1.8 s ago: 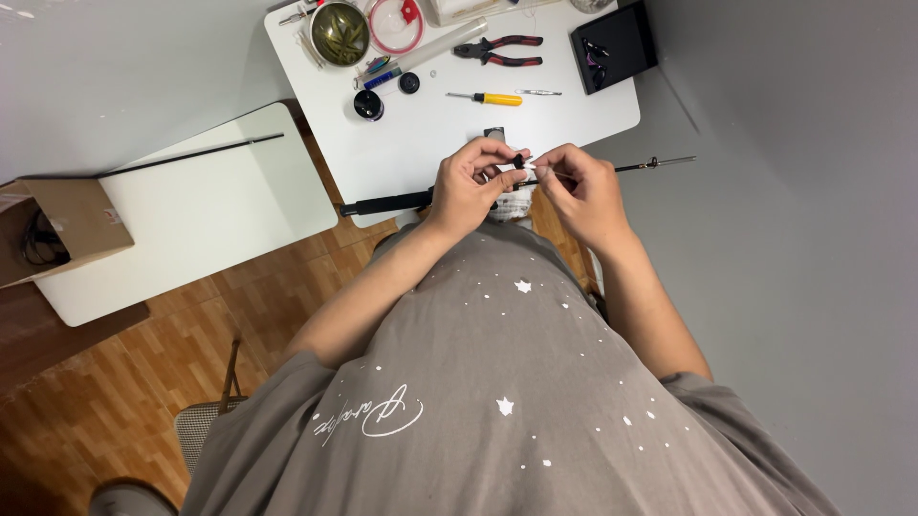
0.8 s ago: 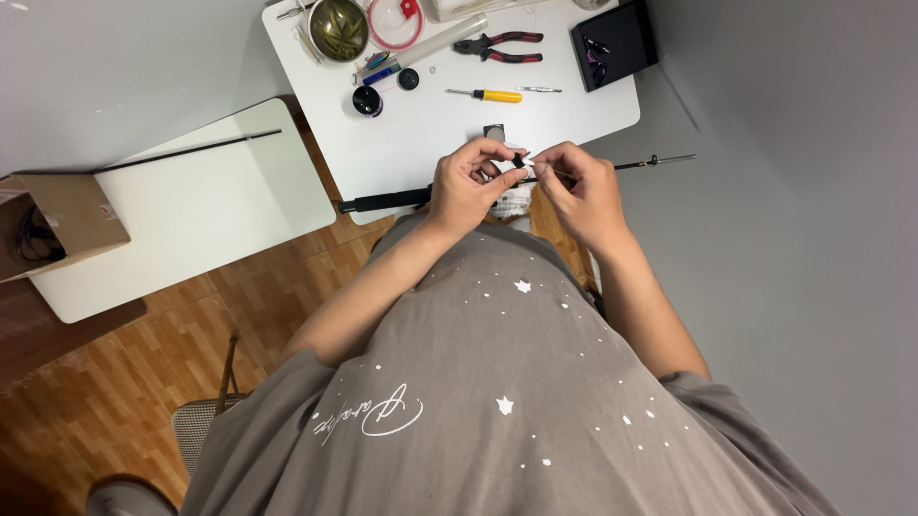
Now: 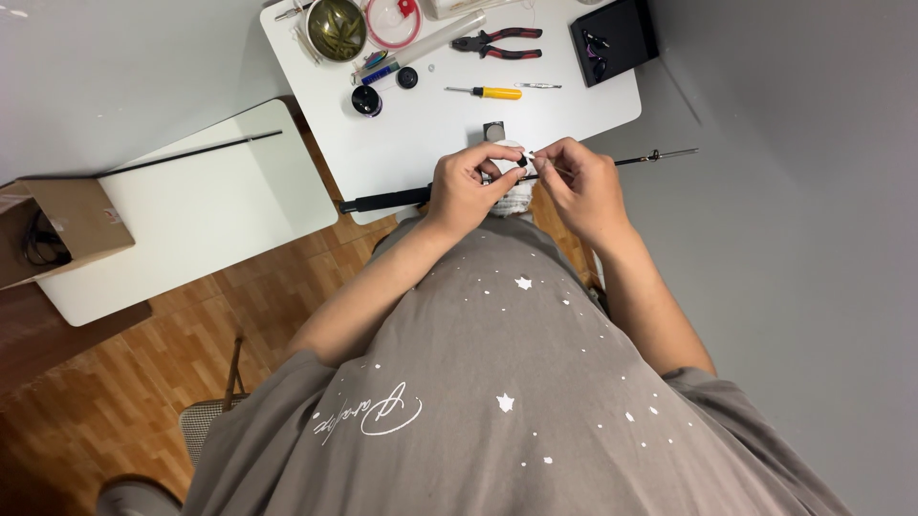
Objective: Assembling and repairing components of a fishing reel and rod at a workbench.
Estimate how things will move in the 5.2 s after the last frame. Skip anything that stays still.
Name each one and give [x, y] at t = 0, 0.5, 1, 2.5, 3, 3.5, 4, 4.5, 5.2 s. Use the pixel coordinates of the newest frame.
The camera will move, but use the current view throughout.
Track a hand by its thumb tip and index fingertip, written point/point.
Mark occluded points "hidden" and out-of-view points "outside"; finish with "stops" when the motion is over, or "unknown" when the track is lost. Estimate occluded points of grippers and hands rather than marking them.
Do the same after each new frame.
right hand: [537, 161]/[541, 163] [537, 163]/[542, 165] [534, 165]/[540, 166] [540, 170]/[543, 165] [539, 165]/[544, 166] [555, 156]/[551, 158] [529, 170]/[546, 162] [540, 165]/[556, 157] [539, 161]/[536, 164]

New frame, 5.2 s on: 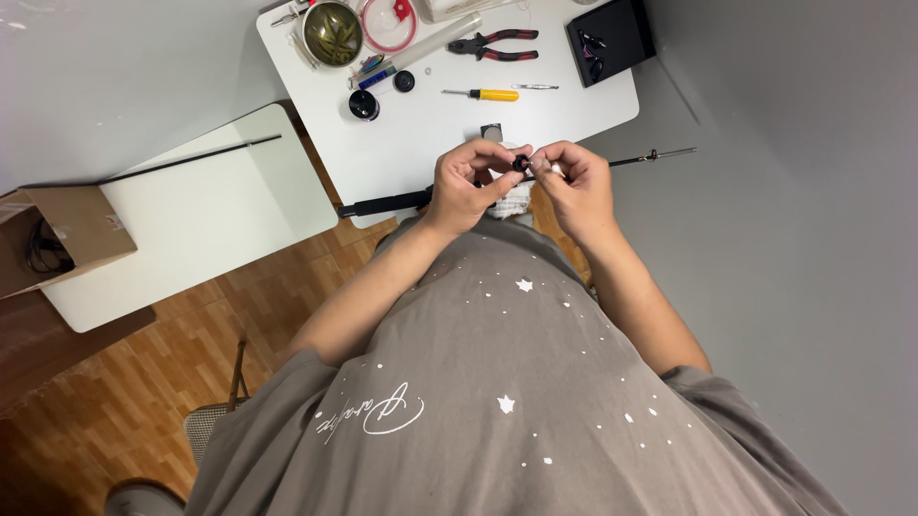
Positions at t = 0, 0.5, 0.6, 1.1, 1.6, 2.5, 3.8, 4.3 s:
left hand: [515, 177]/[510, 161] [513, 173]/[507, 157] [510, 172]/[506, 155] [514, 171]/[509, 152] [515, 177]/[516, 159] [517, 179]/[518, 134] [513, 167]/[523, 147] [517, 180]/[512, 162]
right hand: [536, 162]/[533, 165] [553, 150]/[548, 162] [556, 154]/[551, 163] [544, 164]/[546, 158] [543, 166]/[549, 161] [536, 169]/[546, 162] [543, 168]/[553, 161] [542, 174]/[553, 167]

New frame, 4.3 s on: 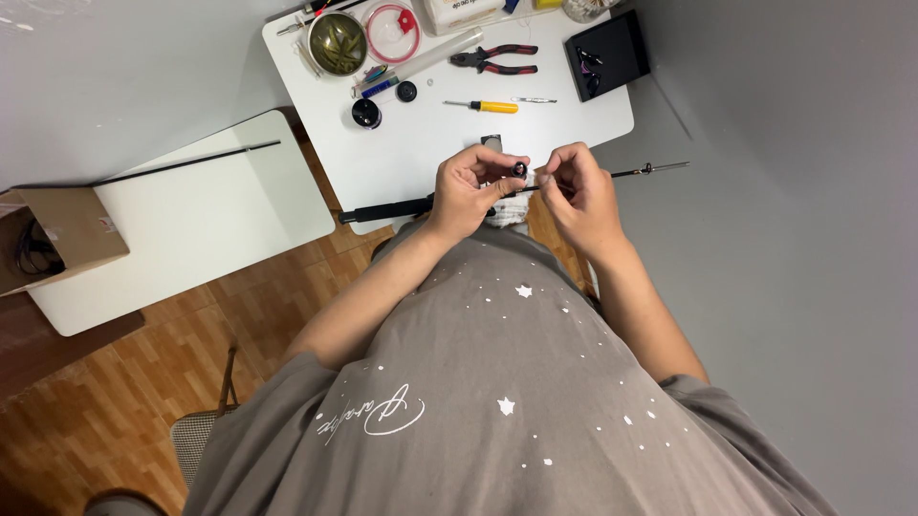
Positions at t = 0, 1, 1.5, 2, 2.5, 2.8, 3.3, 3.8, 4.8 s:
small black reel cap: [519, 169] [522, 179] [523, 174] [518, 174] [513, 174] [509, 173] [510, 169] [484, 156] [458, 161]
left hand: [518, 182]/[513, 165] [523, 189]/[522, 177] [525, 186]/[523, 166] [525, 186]/[515, 171] [521, 186]/[510, 170] [516, 184]/[508, 169] [513, 182]/[506, 166] [486, 165]/[480, 152] [456, 164]/[460, 151]

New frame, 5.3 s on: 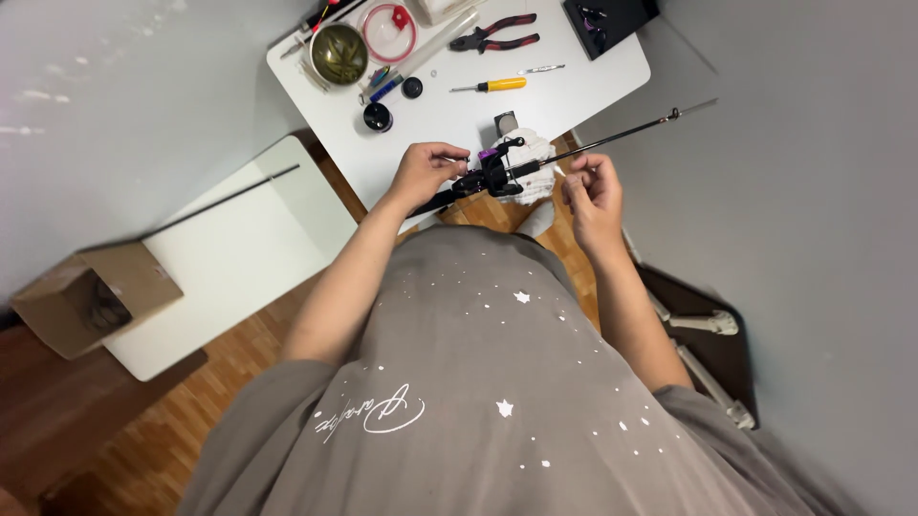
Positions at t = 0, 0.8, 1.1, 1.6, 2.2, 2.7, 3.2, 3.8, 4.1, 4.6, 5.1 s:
wooden cotton swab: [565, 175] [594, 137] [579, 74] [546, 65] stops
black reel crank handle: [594, 26] [594, 26] [594, 26] [594, 26] [594, 26] [592, 26] [596, 25] [594, 27] [594, 30] outside [648, 92]
left hand: [463, 166]/[467, 155] [474, 168]/[479, 162] [469, 166]/[472, 165] [465, 164]/[468, 159] [458, 164]/[464, 162] [459, 165]/[464, 162] [458, 164]/[463, 163] [456, 165]/[462, 162] [454, 166]/[459, 164] [466, 161]/[471, 159] [486, 155]/[487, 157]
right hand: [569, 176]/[575, 169] [597, 127]/[600, 121] [587, 69]/[585, 55] [549, 63]/[542, 59] [596, 40]/[596, 27] [593, 39]/[592, 25] [598, 35]/[594, 25] [593, 48]/[597, 27] [605, 40]/[600, 25] [627, 21]/[624, 2] [620, 112]/[629, 115]

